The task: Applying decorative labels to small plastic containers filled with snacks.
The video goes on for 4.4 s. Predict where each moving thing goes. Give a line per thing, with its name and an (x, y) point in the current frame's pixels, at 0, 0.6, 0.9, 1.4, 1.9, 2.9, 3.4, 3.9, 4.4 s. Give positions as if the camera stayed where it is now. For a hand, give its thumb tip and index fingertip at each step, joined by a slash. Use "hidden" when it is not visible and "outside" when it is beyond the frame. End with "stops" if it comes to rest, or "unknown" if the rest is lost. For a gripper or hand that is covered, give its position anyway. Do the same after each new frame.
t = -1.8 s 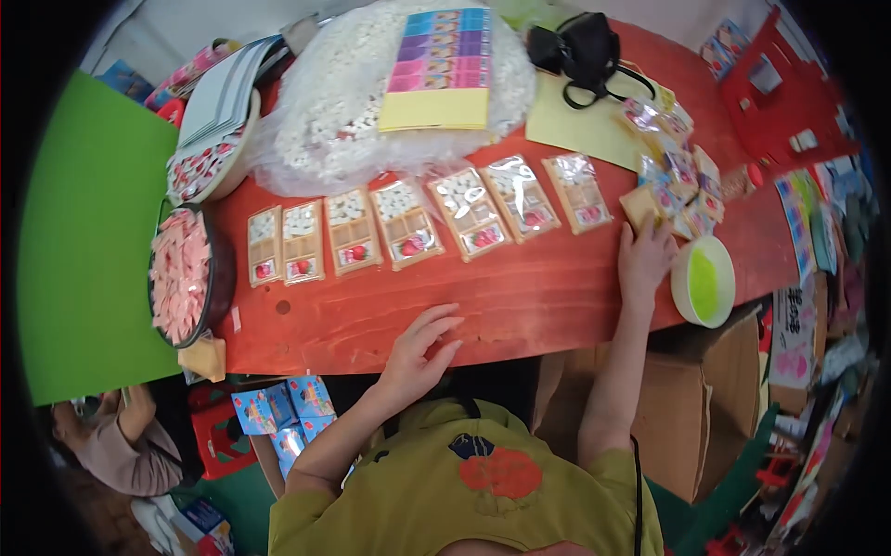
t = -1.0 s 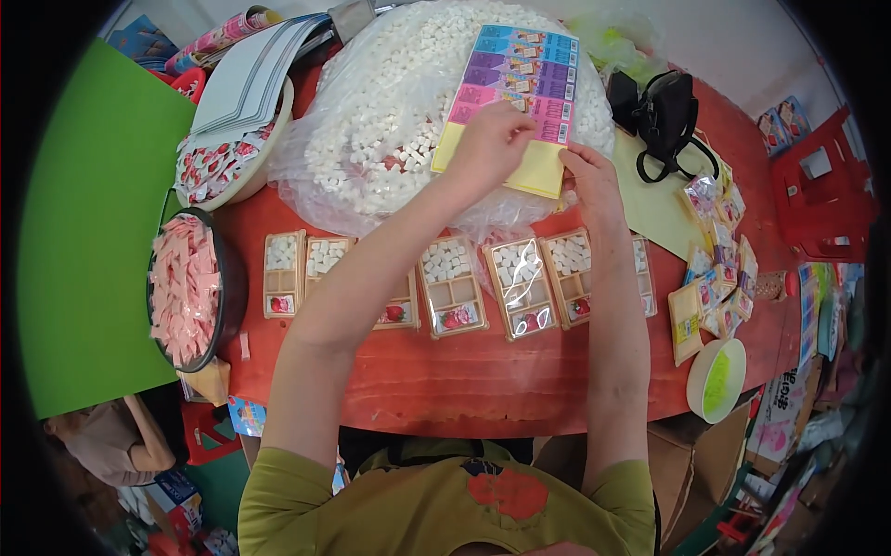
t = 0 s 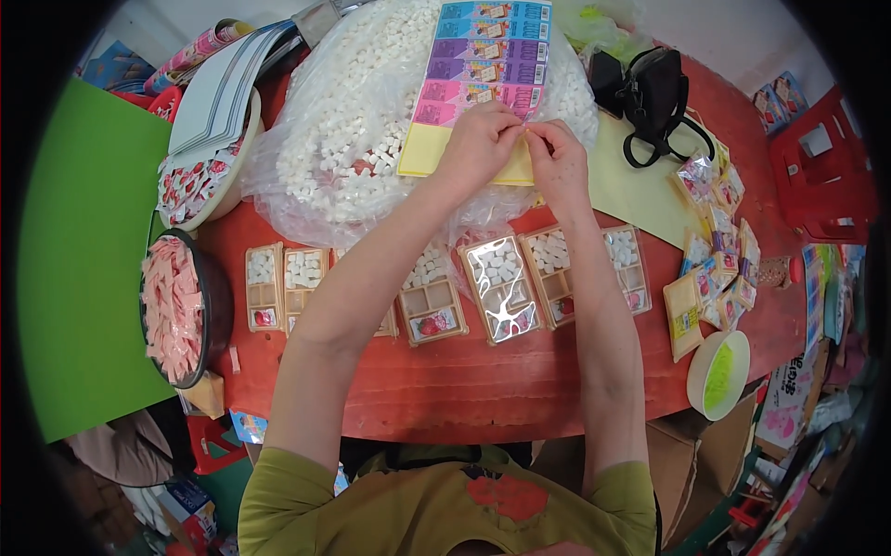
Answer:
yellow sheet of colorful labels: (479, 89) (484, 86) (484, 88) (471, 87) (488, 121) (488, 121) (488, 121) (488, 121) hidden
pink label strip: (452, 113) (453, 112) (455, 111) (474, 103) (184, 177) (366, 501) (415, 522) (495, 448) (502, 452)
pink label strip: (479, 92) (483, 93) (484, 92) (505, 92) (473, 97) hidden hidden hidden hidden
beige tray of white candies: (501, 288) (501, 288) (501, 288) (501, 288) (501, 288) (487, 412) (485, 427) stops
left hand: (517, 129)/(518, 123) (515, 131)/(517, 125) (510, 132)/(513, 127) (478, 99)/(479, 100) (134, 203)/(142, 185) (317, 449)/(323, 436) (431, 491)/(405, 484) (436, 412)/(423, 370) (445, 406)/(451, 405)
right hand: (531, 135)/(527, 128) (529, 137)/(525, 129) (527, 138)/(524, 132) (531, 139)/(530, 134) (567, 154)/(575, 132) (489, 390)/(490, 375) (459, 456)/(476, 451) (565, 411)/(564, 398) (580, 411)/(574, 399)

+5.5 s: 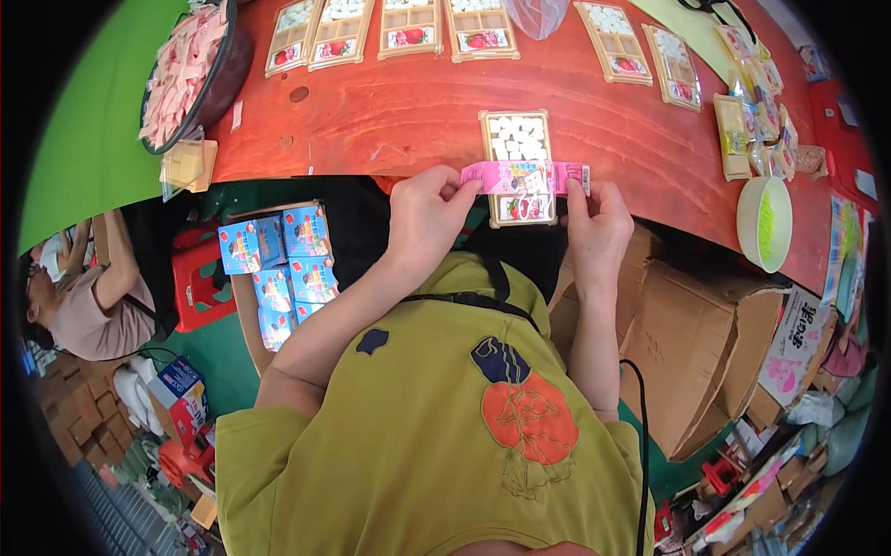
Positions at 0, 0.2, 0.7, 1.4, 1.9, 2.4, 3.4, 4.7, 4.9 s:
pink label strip: (525, 177) (523, 188) (531, 183) (544, 201) (549, 195) (541, 198) (523, 332) (754, 107) (716, 68)
beige tray of white candies: (518, 167) (515, 172) (521, 174) (531, 188) (536, 184) (527, 184) (513, 356) (756, 104) (717, 67)
left hand: (478, 187)/(462, 193) (472, 190)/(471, 201) (480, 184)/(493, 184) (526, 196)/(546, 202) (475, 187)/(504, 199) (518, 209)/(524, 204) (488, 329)/(515, 320) (525, 137)/(534, 122) (513, 130)/(520, 119)
right hand: (574, 182)/(581, 191) (572, 184)/(579, 193) (579, 185)/(583, 189) (582, 194)/(584, 198) (595, 190)/(593, 192) (588, 198)/(592, 198) (523, 330)/(526, 307) (761, 110)/(773, 108) (716, 86)/(732, 75)

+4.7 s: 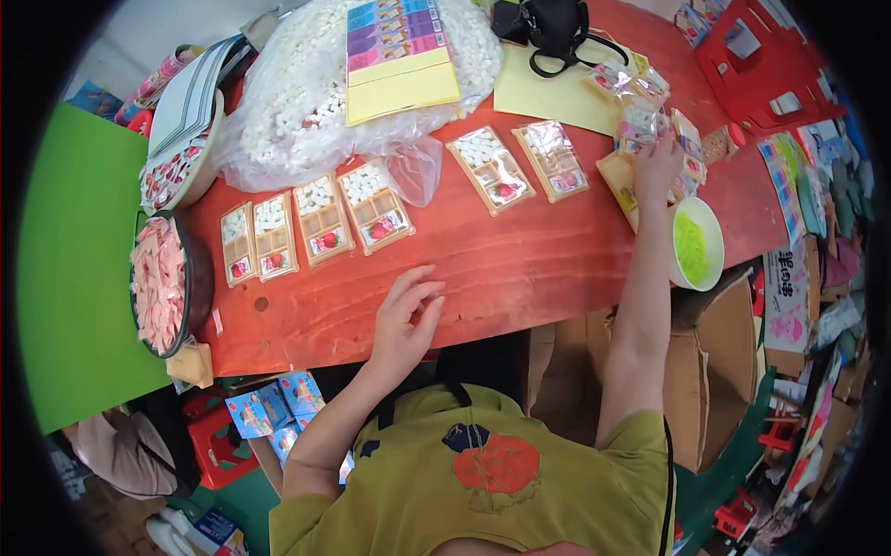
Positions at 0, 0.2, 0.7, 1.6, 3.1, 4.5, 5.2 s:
yellow sheet of colorful labels: (398, 56) (398, 56) (398, 56) (398, 56) (370, 55) (382, 54) (389, 70)
pink label strip: (639, 135) (584, 130) stops
pink label strip: (397, 51) (397, 51) (397, 51) (397, 51) (375, 55) (388, 61) (380, 78)
purple label strip: (394, 38) (394, 38) (394, 38) (394, 38) (372, 42) (382, 45) (393, 55)
beige tray of white candies: (640, 128) (584, 124) stops
beige tray of white candies: (551, 160) (551, 160) (551, 160) (541, 157) (513, 242) stops
candy tray with blue label: (620, 188) (620, 188) (633, 180) (618, 210) stops
left hand: (436, 301)/(439, 286) (426, 298)/(428, 286) (424, 302)/(427, 294) (483, 250)/(486, 232) (337, 78)/(341, 79) (358, 83)/(360, 78) (440, 77)/(439, 73)
right hand: (645, 135)/(657, 122) (592, 148)/(603, 126) (631, 192)/(640, 192) (546, 146)/(556, 129) (414, 69)/(415, 57) (448, 43)/(452, 41) (456, 79)/(449, 77)

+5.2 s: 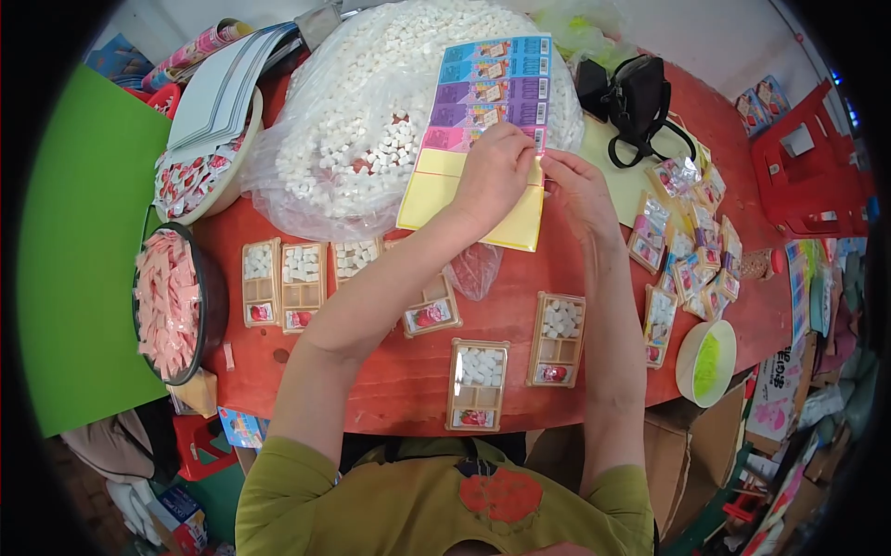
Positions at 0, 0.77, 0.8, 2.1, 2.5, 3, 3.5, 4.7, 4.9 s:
yellow sheet of colorful labels: (482, 136) (493, 127) (493, 126) (490, 125) (494, 127) (500, 123) (522, 128) (541, 269) (541, 269)
pink label strip: (466, 139) (474, 128) (474, 127) (472, 125) (475, 127) (482, 114) (313, 225) (484, 445) (480, 428)
purple label strip: (487, 114) (506, 111) (506, 110) (497, 108) (500, 111) (501, 102) (523, 121) hidden hidden
left hand: (530, 154)/(530, 148) (526, 156)/(527, 152) (526, 156)/(527, 152) (526, 160)/(525, 151) (523, 159)/(526, 152) (468, 118)/(473, 119) (282, 195)/(291, 187) (441, 399)/(446, 395) (440, 376)/(441, 380)
right hand: (546, 159)/(536, 151) (538, 162)/(535, 156) (538, 162)/(535, 156) (534, 159)/(530, 155) (534, 163)/(529, 157) (549, 155)/(548, 148) (537, 163)/(564, 132) (542, 402)/(544, 389) (541, 389)/(538, 384)

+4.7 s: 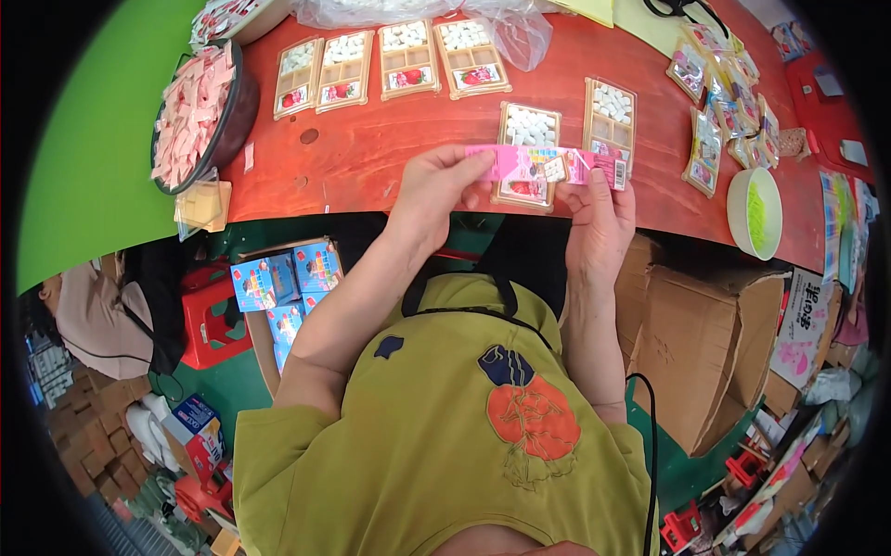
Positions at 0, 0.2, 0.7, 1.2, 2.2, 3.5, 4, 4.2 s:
pink label strip: (546, 165) (540, 151) (533, 162) (513, 204) (512, 232) (528, 231) (491, 309) (505, 334)
beige tray of white candies: (528, 156) (528, 156) (526, 155) (507, 193) (503, 222) (518, 211) (479, 338) (477, 356)
left hand: (488, 152)/(492, 158) (486, 133)/(487, 144) (495, 150)/(480, 153) (474, 200)/(468, 200) (487, 228)/(508, 223) (509, 249)/(516, 226) (474, 329)/(490, 307) (489, 339)/(503, 315)
right hand: (600, 173)/(600, 161) (597, 163)/(592, 164) (573, 168)/(579, 173) (559, 206)/(567, 207) (550, 224)/(549, 220) (572, 224)/(580, 219) (556, 320)/(547, 311) (521, 348)/(517, 333)

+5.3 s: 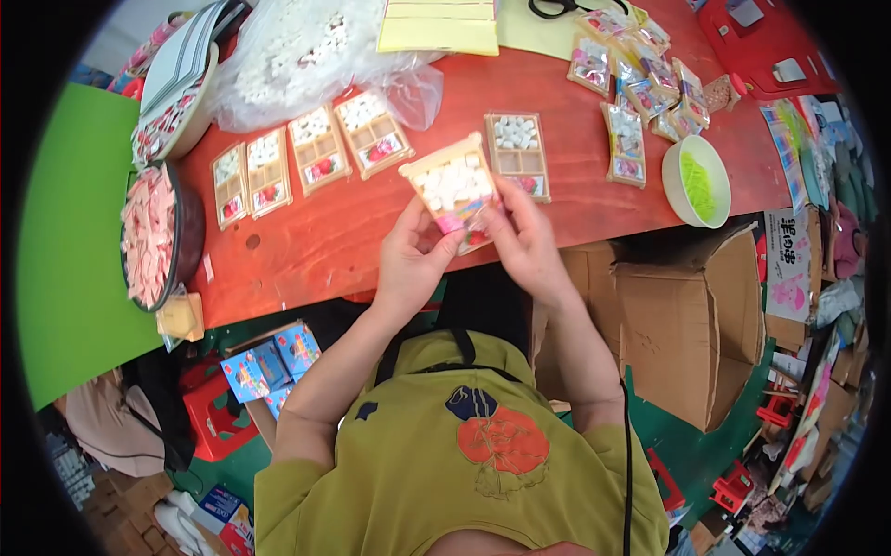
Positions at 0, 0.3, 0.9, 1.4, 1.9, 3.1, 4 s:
yellow sheet of colorful labels: (439, 19) (439, 19) outside outside outside outside (416, 6)
pink label strip: (466, 213) (613, 79) (612, 49) stops
beige tray of white candies: (457, 192) (616, 72) (610, 40) stops
left hand: (465, 236)/(449, 191) (472, 232)/(473, 213) (430, 82)/(434, 74) outside (454, 8)/(456, 6) (457, 13)/(457, 10) (457, 21)/(453, 17)
right hand: (486, 210)/(485, 174) (630, 68)/(641, 66) outside outside (462, 12)/(458, 11) (467, 18)/(460, 18) (465, 23)/(459, 22)

